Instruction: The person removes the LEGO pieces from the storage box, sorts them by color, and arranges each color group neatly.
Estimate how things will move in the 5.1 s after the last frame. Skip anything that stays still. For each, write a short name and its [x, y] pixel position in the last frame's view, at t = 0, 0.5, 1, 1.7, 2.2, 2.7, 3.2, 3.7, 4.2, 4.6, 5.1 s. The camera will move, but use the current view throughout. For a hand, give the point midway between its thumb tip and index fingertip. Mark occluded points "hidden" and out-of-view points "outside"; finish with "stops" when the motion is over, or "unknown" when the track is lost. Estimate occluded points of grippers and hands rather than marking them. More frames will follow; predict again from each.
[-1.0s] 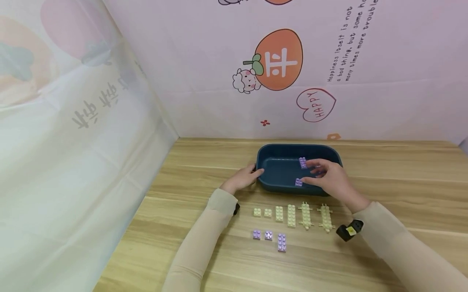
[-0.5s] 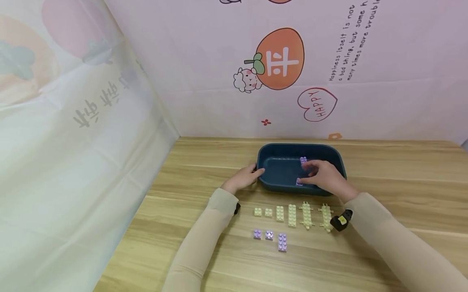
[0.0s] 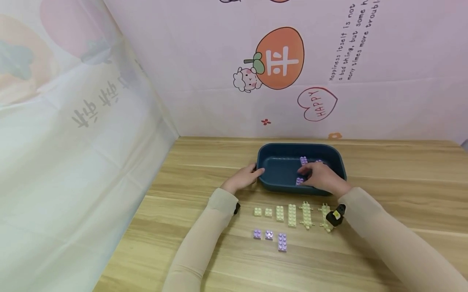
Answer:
purple LEGO brick: [300, 181] [300, 180] [301, 178] [303, 170] [304, 165] [306, 164] [310, 170] [311, 192] [313, 209] [307, 219] [301, 232]
right hand: [302, 179] [303, 181] [304, 178] [305, 170] [306, 164] [310, 163] [314, 170] [314, 193] [315, 211] [310, 222] [304, 234]

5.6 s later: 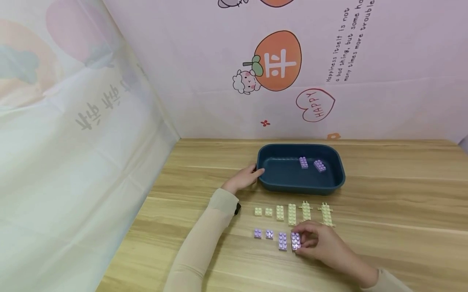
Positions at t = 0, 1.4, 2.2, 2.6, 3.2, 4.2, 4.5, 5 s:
right hand: [297, 242] [302, 230] [314, 163] [309, 160] stops

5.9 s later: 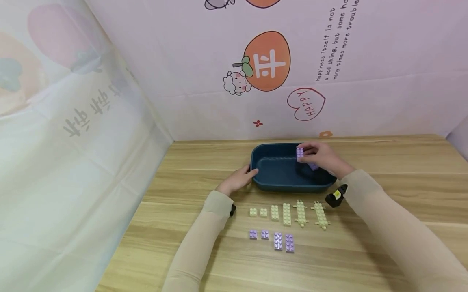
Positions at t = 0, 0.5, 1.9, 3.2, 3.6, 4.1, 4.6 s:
purple LEGO brick: [300, 153] [305, 159] [305, 206] [303, 238] stops
right hand: [302, 153] [307, 158] [307, 207] [305, 240] stops

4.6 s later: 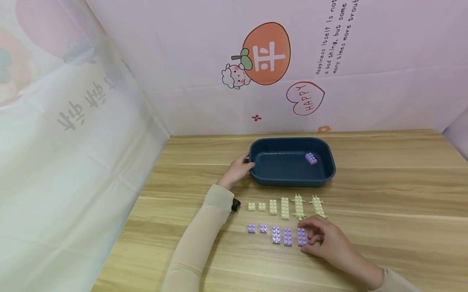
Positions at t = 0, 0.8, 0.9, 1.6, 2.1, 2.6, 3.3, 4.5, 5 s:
purple LEGO brick: [311, 158] [311, 158] [311, 158] [311, 158] [311, 158] [307, 156] [306, 156] [311, 148] [316, 155]
right hand: [304, 238] [311, 200] [312, 193] [312, 158] [308, 154] [307, 155] [307, 156] [311, 149] [316, 156]

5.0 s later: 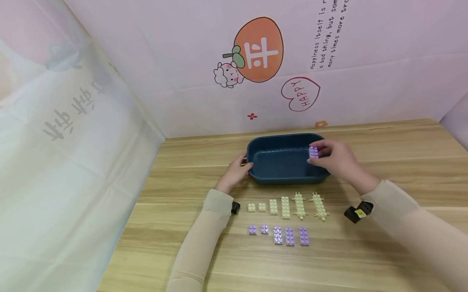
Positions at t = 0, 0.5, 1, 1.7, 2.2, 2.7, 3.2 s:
purple LEGO brick: [314, 152] [313, 170] [316, 198] [322, 230] [322, 238] stops
right hand: [313, 154] [312, 173] [315, 201] [321, 232] [321, 240] stops

